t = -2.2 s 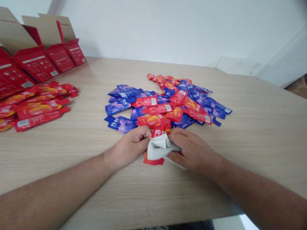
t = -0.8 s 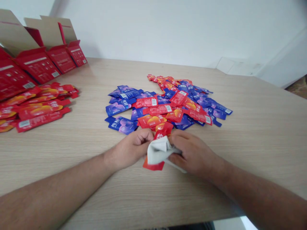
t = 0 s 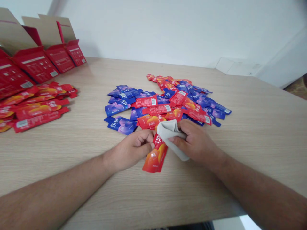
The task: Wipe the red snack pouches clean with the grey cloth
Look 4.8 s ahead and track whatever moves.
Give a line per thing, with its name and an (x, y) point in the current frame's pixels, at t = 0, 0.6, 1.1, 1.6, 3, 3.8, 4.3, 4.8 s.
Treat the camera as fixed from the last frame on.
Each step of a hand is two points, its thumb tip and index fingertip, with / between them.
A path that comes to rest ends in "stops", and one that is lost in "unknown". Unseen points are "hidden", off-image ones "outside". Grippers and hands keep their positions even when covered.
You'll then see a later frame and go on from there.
grey cloth: (170, 135) (164, 143) (170, 135) (163, 145) (164, 144) (168, 137) (163, 145) (170, 135)
right hand: (169, 141)/(174, 138) (168, 146)/(172, 142) (168, 142)/(173, 138) (167, 148)/(171, 143) (167, 146)/(172, 142) (168, 144)/(172, 140) (167, 148)/(171, 143) (168, 141)/(173, 138)

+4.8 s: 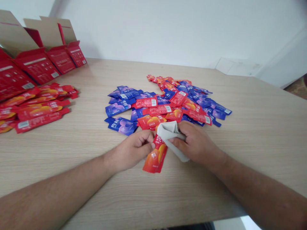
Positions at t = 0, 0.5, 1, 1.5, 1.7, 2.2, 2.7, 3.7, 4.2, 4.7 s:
grey cloth: (170, 135) (162, 148) (161, 152) (161, 150) (157, 164) (170, 137) (170, 137) (157, 165) (170, 137) (175, 139)
red snack pouch: (157, 151) (158, 149) (158, 146) (158, 144) (159, 142) (158, 153) (158, 155) (160, 142) (158, 152) (121, 134)
left hand: (157, 146)/(152, 150) (158, 145)/(152, 149) (157, 142)/(152, 147) (156, 141)/(152, 145) (156, 141)/(151, 145) (158, 148)/(153, 150) (158, 149)/(152, 152) (157, 142)/(151, 146) (158, 146)/(152, 148) (127, 125)/(122, 127)
right hand: (169, 141)/(174, 138) (168, 151)/(172, 149) (169, 155)/(172, 150) (167, 157)/(171, 154) (167, 162)/(169, 159) (169, 141)/(174, 138) (170, 139)/(174, 136) (167, 162)/(170, 159) (169, 145)/(173, 141) (174, 141)/(176, 136)

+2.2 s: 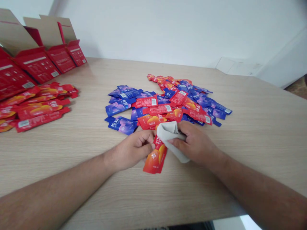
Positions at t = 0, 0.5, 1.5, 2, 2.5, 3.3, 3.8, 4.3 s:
grey cloth: (170, 136) (170, 136) (157, 165) (170, 136) (175, 139) (169, 145) (165, 151) (163, 153)
red snack pouch: (158, 152) (157, 154) (159, 142) (158, 151) (134, 129) (20, 106) (38, 103) (38, 103)
left hand: (158, 147)/(153, 150) (157, 149)/(152, 151) (157, 141)/(151, 145) (158, 145)/(152, 148) (127, 124)/(122, 126) (28, 109)/(17, 115) (121, 113)/(125, 110) (147, 107)/(154, 93)
right hand: (169, 141)/(174, 137) (170, 139)/(174, 136) (167, 161)/(170, 159) (169, 145)/(173, 141) (174, 140)/(176, 136) (171, 147)/(174, 143) (169, 155)/(171, 150) (168, 158)/(170, 152)

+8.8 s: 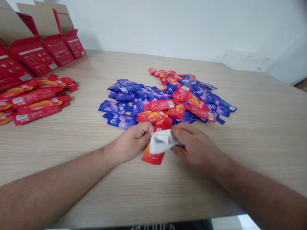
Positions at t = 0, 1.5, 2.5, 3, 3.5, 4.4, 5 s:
grey cloth: (163, 142) (159, 148) (157, 152) (164, 137) (159, 146) (161, 142) (159, 149)

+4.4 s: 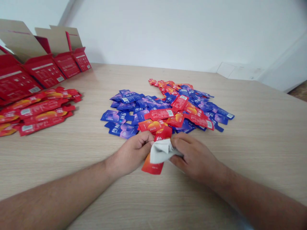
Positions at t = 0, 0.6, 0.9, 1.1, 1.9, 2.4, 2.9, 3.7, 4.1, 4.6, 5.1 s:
grey cloth: (162, 151) (160, 159) (163, 149) (163, 149) (165, 145) (160, 160) (163, 150) (165, 145) (165, 145) (160, 160) (163, 149)

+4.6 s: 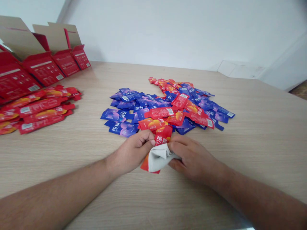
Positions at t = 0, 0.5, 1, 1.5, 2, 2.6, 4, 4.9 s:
grey cloth: (160, 158) (163, 147) (162, 151) (160, 159) (165, 144) (163, 150) (170, 142) (167, 143)
red snack pouch: (157, 148) (157, 149) (157, 150) (157, 148) (157, 151) (157, 150) (157, 159) (156, 158)
left hand: (157, 140)/(153, 147) (157, 140)/(152, 147) (157, 141)/(152, 147) (157, 140)/(153, 147) (156, 141)/(152, 147) (157, 141)/(153, 147) (159, 147)/(154, 153) (158, 145)/(156, 151)
right hand: (169, 156)/(171, 154) (170, 154)/(171, 150) (169, 155)/(171, 152) (170, 158)/(170, 156) (171, 152)/(171, 149) (170, 154)/(172, 152) (172, 142)/(177, 140) (170, 146)/(176, 144)

